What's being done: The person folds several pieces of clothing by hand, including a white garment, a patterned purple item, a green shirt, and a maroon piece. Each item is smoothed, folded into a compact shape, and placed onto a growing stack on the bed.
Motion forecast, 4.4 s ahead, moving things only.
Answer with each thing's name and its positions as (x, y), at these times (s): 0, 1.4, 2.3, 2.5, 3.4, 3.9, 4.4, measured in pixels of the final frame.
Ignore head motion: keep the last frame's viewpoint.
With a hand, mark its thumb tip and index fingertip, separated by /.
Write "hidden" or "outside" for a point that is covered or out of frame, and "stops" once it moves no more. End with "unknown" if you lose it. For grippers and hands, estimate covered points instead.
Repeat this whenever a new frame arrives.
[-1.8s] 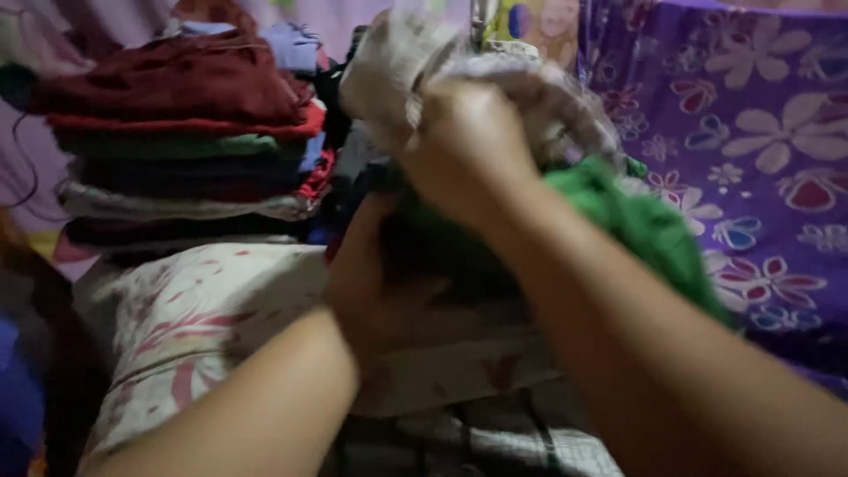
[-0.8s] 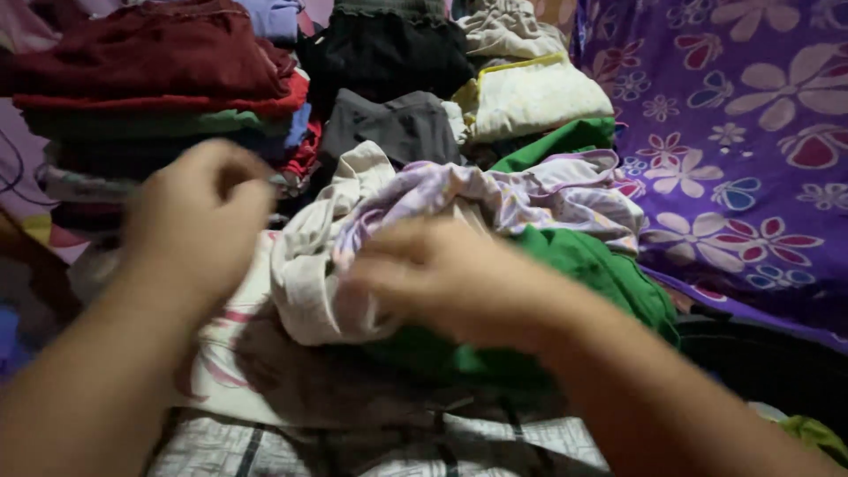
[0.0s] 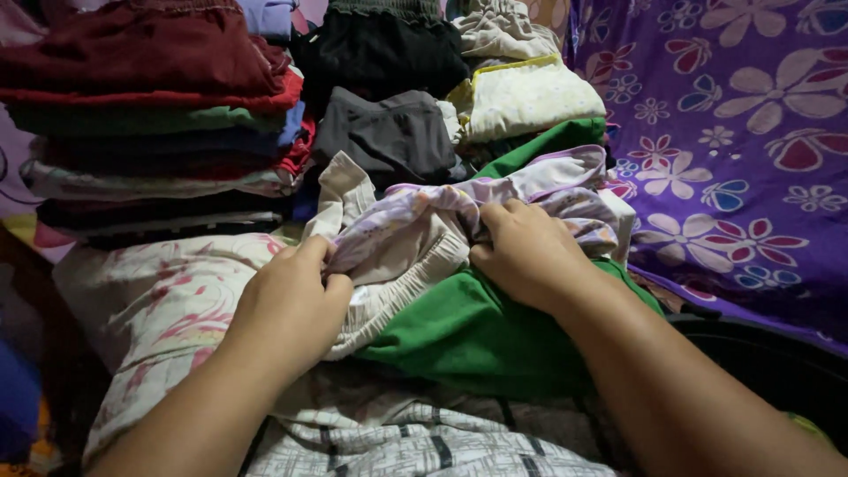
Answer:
off-white shorts: (395, 276) (400, 267) (385, 197) (378, 202) (374, 253) (351, 206) (267, 206)
lilac patterned garment: (477, 209) (475, 198) (559, 210) (559, 210) (528, 212) (517, 213) (495, 288)
left hand: (336, 276)/(326, 255) (383, 292)/(333, 278) (292, 211)/(305, 185) (260, 155)/(293, 172) (337, 38)/(392, 99) (263, 99)/(304, 69) (142, 95)/(192, 68)
right hand: (475, 253)/(490, 224) (491, 216)/(503, 191) (502, 27)/(487, 39) (556, 0)/(526, 21) (401, 67)/(403, 75) (435, 134)/(443, 143) (397, 191)/(404, 205)

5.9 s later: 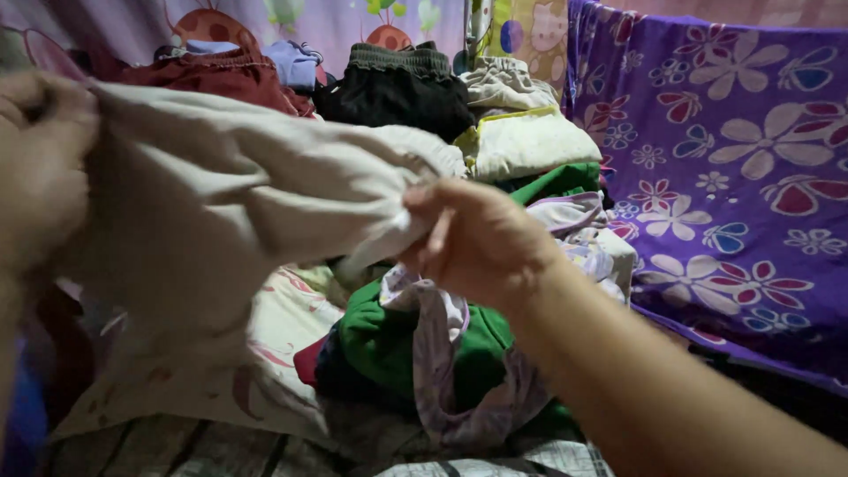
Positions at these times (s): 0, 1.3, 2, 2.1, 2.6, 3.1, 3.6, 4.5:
off-white shorts: (232, 199) (514, 267) (503, 300) (502, 298) (490, 299) (498, 304) (522, 314) (480, 290)
left hand: (93, 98)/(110, 105) (415, 342)/(395, 333) (387, 281)/(371, 323) (382, 263)/(373, 303) (368, 236)/(373, 238) (397, 279)/(381, 274) (392, 251)/(397, 253) (602, 370)/(583, 290)
right hand: (415, 192)/(399, 186) (630, 205)/(607, 215) (628, 220)/(601, 225) (625, 217)/(597, 229) (602, 223)/(592, 223) (626, 228)/(619, 222) (661, 210)/(627, 200) (502, 216)/(495, 195)

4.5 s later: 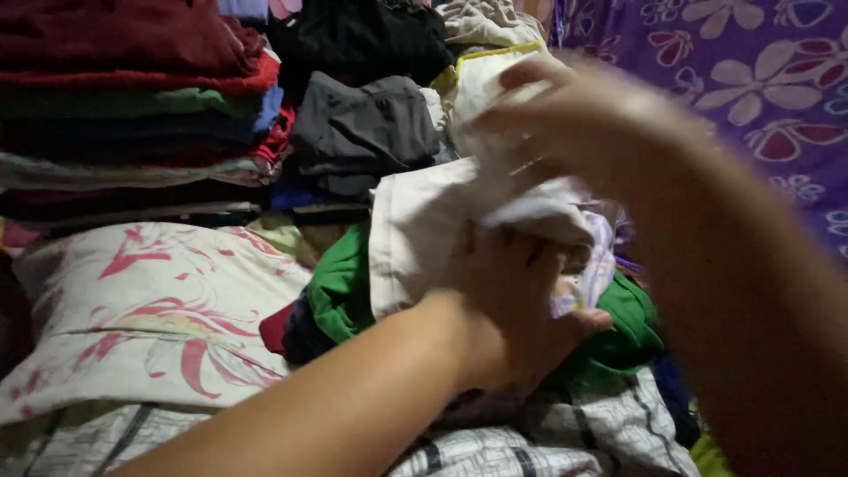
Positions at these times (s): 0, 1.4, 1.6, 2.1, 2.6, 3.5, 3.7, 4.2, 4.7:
off-white shorts: (457, 212) (535, 119) (488, 36) (469, 30) (497, 27) stops
lilac patterned garment: (586, 272) (586, 272) (586, 272) (586, 272) (504, 273) (359, 208) (343, 153) (421, 245) (423, 268)
left hand: (592, 318)/(574, 233) (494, 165)/(541, 101) (479, 164)/(498, 92) (446, 238)/(418, 185) (465, 253)/(439, 228) (154, 34)/(181, 63) outside/(66, 27) (273, 137)/(269, 142) (405, 241)/(404, 218)
right hand: (488, 145)/(480, 123) (570, 69)/(494, 121) (526, 42)/(480, 48) (525, 28)/(496, 26) (543, 75)/(528, 74) (464, 337)/(460, 287) (550, 188)/(543, 181) (526, 90)/(532, 86) (445, 202)/(418, 198)

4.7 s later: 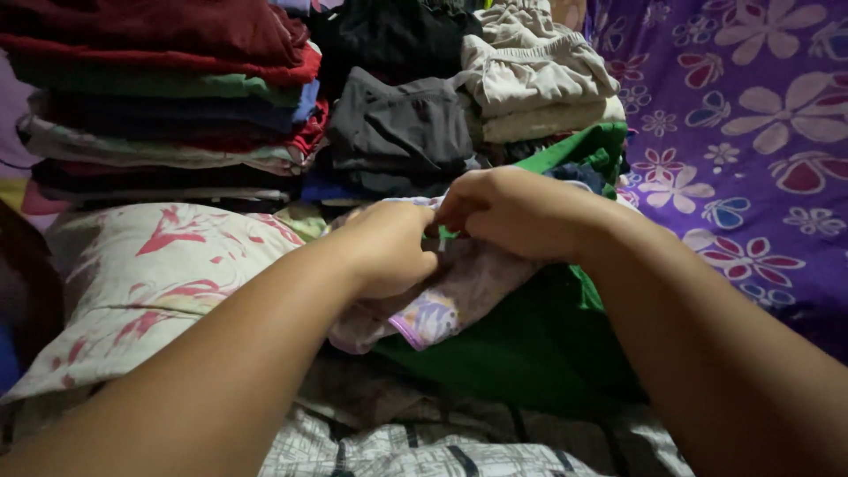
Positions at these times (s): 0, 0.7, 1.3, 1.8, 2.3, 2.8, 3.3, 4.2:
lilac patterned garment: (444, 285) (394, 208) (423, 206) (357, 182) (338, 236) (349, 228) (333, 275) (442, 249)
left hand: (428, 258)/(427, 235) (233, 142)/(234, 133) (442, 132)/(449, 150) (281, 31)/(333, 42) (246, 173)/(222, 150) (281, 93)/(299, 146) (156, 220)/(111, 205) (261, 315)/(264, 302)
right hand: (471, 224)/(444, 218) (508, 184)/(499, 174) (445, 119)/(433, 108) (383, 243)/(383, 232) (428, 196)/(409, 202) (420, 166)/(422, 190) (460, 173)/(476, 215) (584, 230)/(652, 276)

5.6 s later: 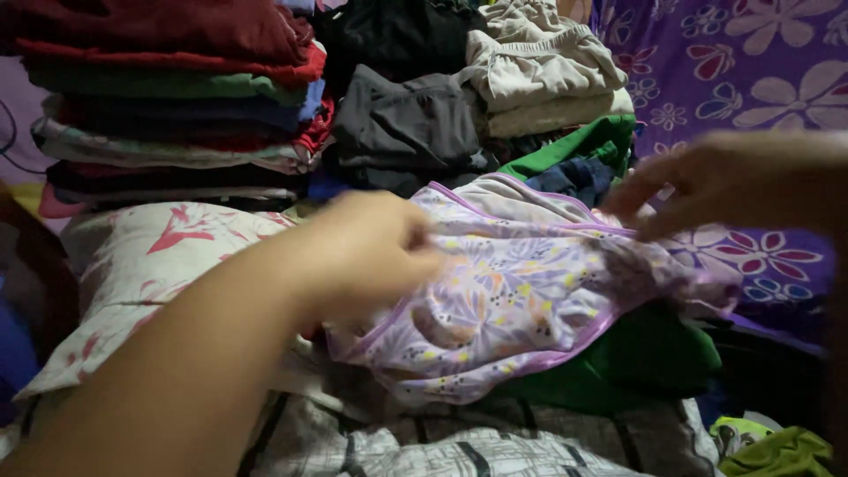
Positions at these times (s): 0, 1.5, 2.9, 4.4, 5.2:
lilac patterned garment: (497, 291) (484, 278) (463, 227) (442, 236) (451, 223)
left hand: (435, 272)/(418, 271) (405, 298)/(366, 274) (304, 258)/(323, 260) (390, 279)/(403, 268) (426, 253)/(396, 234)
right hand: (636, 228)/(617, 219) (513, 163)/(513, 165) (691, 197)/(678, 194) (502, 243)/(497, 227) (500, 218)/(491, 213)

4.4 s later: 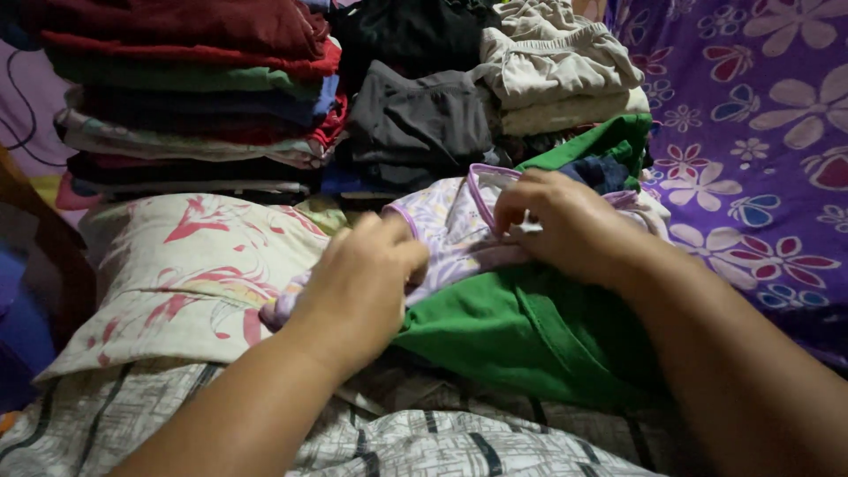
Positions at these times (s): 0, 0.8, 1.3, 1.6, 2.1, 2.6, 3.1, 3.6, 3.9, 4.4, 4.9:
lilac patterned garment: (450, 236) (459, 223) (459, 235) (433, 223) (473, 288) (455, 244) (448, 255) (460, 255) (455, 252) (450, 254) (436, 283)
left hand: (400, 278)/(413, 267) (436, 252)/(406, 233) (383, 278)/(392, 253) (328, 209)/(335, 204) (442, 139)/(453, 113) (513, 259)/(522, 254) (419, 232)/(425, 232) (445, 202)/(442, 185) (482, 238)/(474, 218) (498, 268)/(471, 264) (356, 282)/(412, 245)
right hand: (511, 242)/(505, 227) (508, 217)/(499, 213) (507, 249)/(507, 235) (501, 217)/(503, 228) (500, 186)/(460, 206) (521, 180)/(491, 205) (483, 187)/(461, 190) (474, 198)/(466, 200) (492, 205)/(483, 205) (448, 180)/(448, 186) (480, 241)/(476, 242)

